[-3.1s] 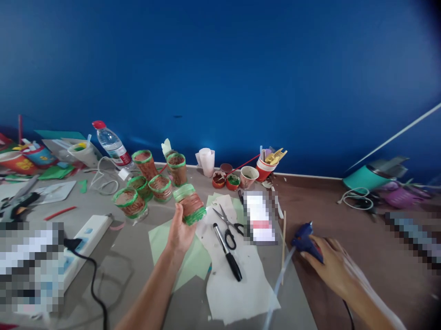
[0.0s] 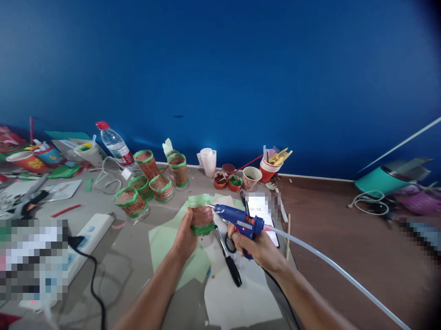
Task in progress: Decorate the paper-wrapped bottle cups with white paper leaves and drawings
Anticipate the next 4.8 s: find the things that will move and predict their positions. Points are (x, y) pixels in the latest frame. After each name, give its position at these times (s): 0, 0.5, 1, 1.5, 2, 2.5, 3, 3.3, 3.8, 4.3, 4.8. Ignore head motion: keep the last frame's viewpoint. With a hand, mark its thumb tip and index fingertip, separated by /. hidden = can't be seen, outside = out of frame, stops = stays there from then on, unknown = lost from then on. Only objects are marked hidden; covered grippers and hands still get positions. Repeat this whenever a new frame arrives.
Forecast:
brown paper-wrapped cup with green rims: (201, 214) (202, 215) (202, 216) (202, 216) (201, 215) (200, 214) (184, 205) (182, 205) (183, 206) stops
blue hot glue gun: (239, 221) (238, 221) (237, 222) (237, 223) (236, 225) (236, 222) (235, 220) (230, 224) (243, 214) (242, 230) (229, 233)
left hand: (190, 207)/(205, 209) (193, 209)/(206, 209) (193, 210)/(205, 210) (193, 209)/(205, 210) (191, 207)/(206, 206) (190, 207)/(205, 206) (170, 201)/(188, 198) (166, 200)/(184, 197) (168, 200)/(188, 197) stops
right hand: (232, 232)/(231, 235) (227, 234)/(231, 238) (227, 236)/(231, 241) (228, 237)/(232, 245) (228, 239)/(235, 247) unknown

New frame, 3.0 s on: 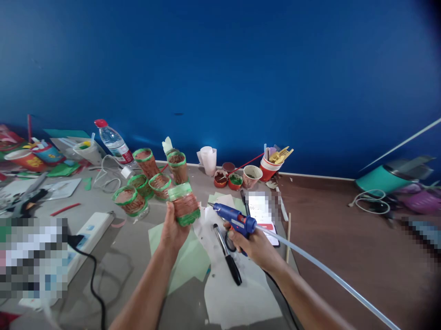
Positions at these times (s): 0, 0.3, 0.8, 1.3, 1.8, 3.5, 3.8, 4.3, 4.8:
brown paper-wrapped cup with green rims: (184, 204) (181, 203) (183, 204) (187, 205) (185, 205) (182, 204) (191, 208) (200, 214) (200, 215)
blue hot glue gun: (236, 219) (231, 223) (244, 212) (243, 228) (230, 232) (230, 236) stops
left hand: (170, 200)/(187, 196) (165, 198)/(184, 195) (168, 199)/(187, 196) (172, 199)/(191, 198) (171, 199)/(188, 197) (165, 198)/(186, 196) (177, 200)/(195, 200) (191, 207)/(204, 207) (192, 209)/(205, 209)
right hand: (227, 230)/(225, 228) (226, 234)/(226, 227) (236, 221)/(235, 220) (257, 239)/(245, 222) (245, 239)/(235, 223) (192, 223)/(192, 215) (215, 203)/(214, 208) (212, 204)/(211, 210) (211, 205)/(211, 211)

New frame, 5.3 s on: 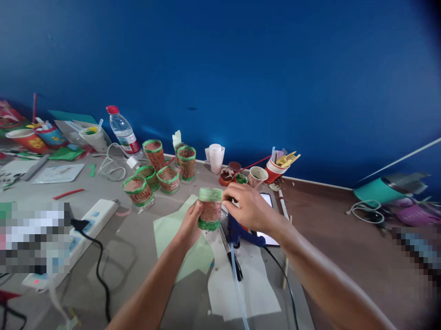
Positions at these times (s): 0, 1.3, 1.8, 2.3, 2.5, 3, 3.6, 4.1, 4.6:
small white paper leaf: (223, 203) (223, 203) (219, 203) (214, 203) hidden hidden hidden hidden hidden
right hand: (227, 200)/(226, 205) (230, 203)/(224, 203) (227, 200)/(219, 204) (226, 204)/(212, 206) stops

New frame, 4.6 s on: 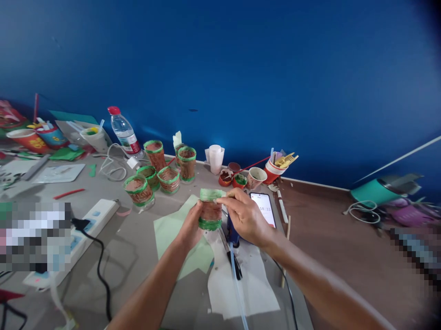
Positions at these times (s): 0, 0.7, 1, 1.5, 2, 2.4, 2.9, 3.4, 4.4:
brown paper-wrapped cup with green rims: (210, 210) (208, 208) (206, 206) (206, 201) (203, 202) (203, 204) (203, 204) (204, 203) (207, 206)
left hand: (202, 201)/(217, 202) (200, 199)/(215, 203) (198, 197)/(213, 199) (199, 197)/(204, 197) (195, 195)/(200, 194) (196, 196)/(202, 194) (195, 196)/(202, 194) (197, 195)/(202, 193) (200, 197)/(206, 197)
right hand: (229, 205)/(215, 203) (235, 204)/(221, 203) (242, 208)/(232, 207) (246, 212)/(238, 213) (244, 222)/(236, 224) (229, 241)/(228, 244) (226, 247)/(228, 251) (235, 232)/(237, 239) (225, 249)/(228, 249)

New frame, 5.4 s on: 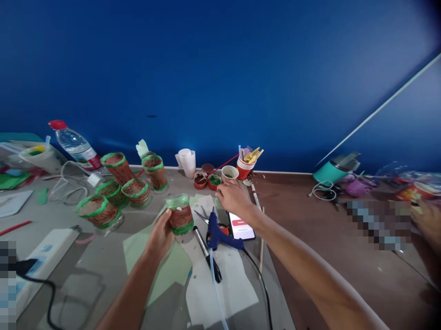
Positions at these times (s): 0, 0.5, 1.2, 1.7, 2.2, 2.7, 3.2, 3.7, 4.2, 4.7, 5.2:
black gel pen with clear barrel: hidden hidden (209, 205) (206, 204) (211, 203) (211, 203) (211, 203) (211, 203) (212, 202) (233, 182) (230, 191)
pen cap: hidden hidden hidden hidden hidden hidden hidden hidden hidden (211, 197) (203, 187)
left hand: (172, 208)/(179, 206) (172, 208)/(179, 207) (173, 209)/(180, 207) (172, 209)/(179, 207) (167, 205)/(177, 202) (170, 207)/(179, 205) (170, 207)/(182, 206) (170, 207)/(179, 206) (171, 208)/(178, 205) (174, 209)/(182, 207) (177, 211)/(187, 210)
right hand: (217, 195)/(219, 194) (221, 195)/(219, 194) (215, 202)/(214, 200) (216, 204)/(214, 205) (264, 150)/(254, 149) (209, 194)/(203, 195) (218, 190)/(207, 191) (209, 191)/(210, 194) (207, 197)/(208, 198) (239, 177)/(238, 172) (234, 196)/(233, 192)

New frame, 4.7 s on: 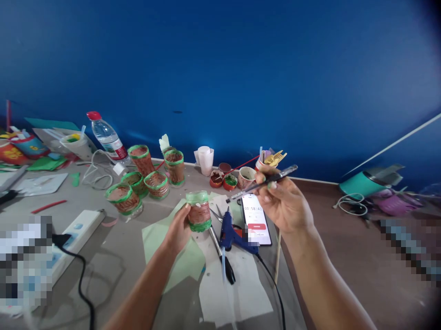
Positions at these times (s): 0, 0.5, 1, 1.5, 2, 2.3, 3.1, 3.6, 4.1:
black gel pen with clear barrel: (262, 183) (259, 192) (243, 229) (237, 236) (246, 200) (240, 202) (203, 233) (204, 233) (228, 241)
pen cap: (236, 196) (229, 185) (220, 203) (221, 201) (239, 181) (231, 185) (189, 216) (189, 218) (160, 200)
left hand: (192, 204)/(199, 203) (195, 207)/(204, 207) (194, 206)/(204, 206) (193, 207)/(203, 207) (196, 205)/(197, 205) (192, 206)/(194, 207) (197, 218)/(196, 220) (187, 210)/(188, 216) (160, 201)/(163, 198)
right hand: (270, 178)/(266, 173) (263, 197)/(259, 193) (228, 218)/(225, 214) (222, 219)/(215, 210) (239, 209)/(258, 227) (235, 214)/(255, 231) (202, 245)/(211, 256) (202, 255)/(222, 271) (221, 245)/(228, 271)

